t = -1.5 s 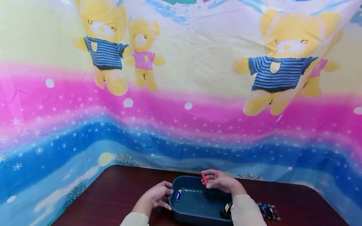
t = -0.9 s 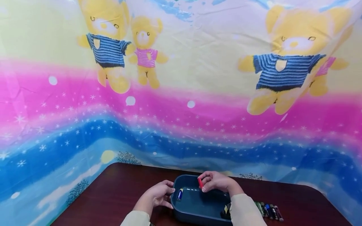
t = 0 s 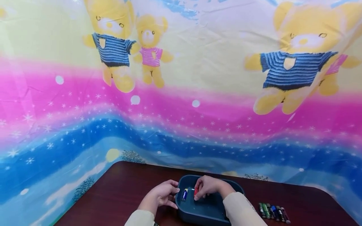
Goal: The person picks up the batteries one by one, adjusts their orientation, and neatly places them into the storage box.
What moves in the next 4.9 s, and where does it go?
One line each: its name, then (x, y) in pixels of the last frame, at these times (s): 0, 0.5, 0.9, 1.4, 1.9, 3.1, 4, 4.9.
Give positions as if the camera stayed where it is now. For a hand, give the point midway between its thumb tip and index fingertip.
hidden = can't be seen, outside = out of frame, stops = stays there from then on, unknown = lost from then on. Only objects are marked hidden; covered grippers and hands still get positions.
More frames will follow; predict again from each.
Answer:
red battery: (196, 191) (192, 192) (190, 193) (189, 193) stops
right hand: (197, 194) (193, 196) (191, 197) (190, 197) (190, 196) (205, 181) (227, 183) (244, 184)

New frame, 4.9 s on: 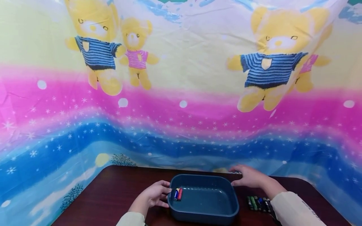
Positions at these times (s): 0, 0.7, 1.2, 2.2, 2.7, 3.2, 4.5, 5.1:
pale pink battery: (271, 206) (271, 206) (271, 206) (271, 206) (271, 205) (271, 205) (271, 186) (266, 183)
right hand: (231, 178) (246, 185) (263, 196) (273, 207) (273, 207) (273, 208) (273, 188) (267, 185)

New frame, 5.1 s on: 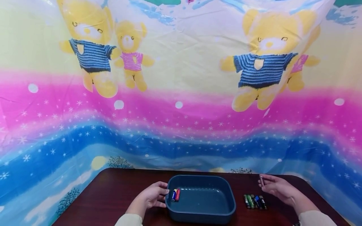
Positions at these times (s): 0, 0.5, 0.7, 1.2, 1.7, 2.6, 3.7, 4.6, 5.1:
pale pink battery: (262, 181) (258, 179) (256, 179) (251, 176) (246, 172) (237, 166) (219, 166) (207, 164) (206, 165)
right hand: (263, 183) (260, 181) (258, 180) (253, 177) unknown

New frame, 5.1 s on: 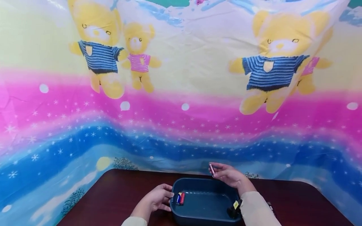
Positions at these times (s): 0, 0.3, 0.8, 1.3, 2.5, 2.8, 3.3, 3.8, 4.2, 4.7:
pale pink battery: (212, 169) (209, 172) (204, 180) (196, 194) (187, 199) stops
right hand: (214, 170) (211, 173) (205, 181) (198, 195) (188, 201) (187, 201) (186, 198) (191, 194) (203, 183) (218, 174)

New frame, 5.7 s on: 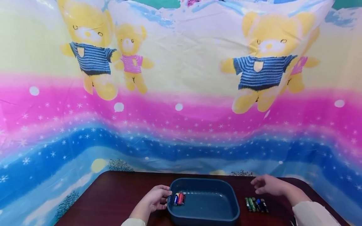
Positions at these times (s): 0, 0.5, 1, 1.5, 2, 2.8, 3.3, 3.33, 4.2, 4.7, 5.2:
black battery: (264, 205) (264, 205) (264, 205) (265, 205) (265, 205) (259, 193) (256, 190) (256, 190) (250, 185) (241, 181) (236, 177)
right hand: (256, 190) (266, 203) (267, 206) (266, 206) (267, 206) (262, 194) (259, 192) (259, 191) (252, 186) (244, 182) (238, 178)

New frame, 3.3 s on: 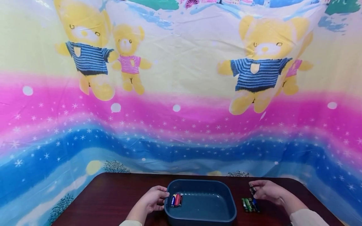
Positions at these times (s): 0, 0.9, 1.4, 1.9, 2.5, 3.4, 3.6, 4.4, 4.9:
black battery: (253, 190) (247, 185) (239, 182) (233, 178) (226, 176) (213, 173) (209, 170) (200, 174) (197, 177)
right hand: (256, 192) (249, 187) (241, 182) (235, 179) (227, 177) (214, 172) (211, 170) (202, 173) (199, 177)

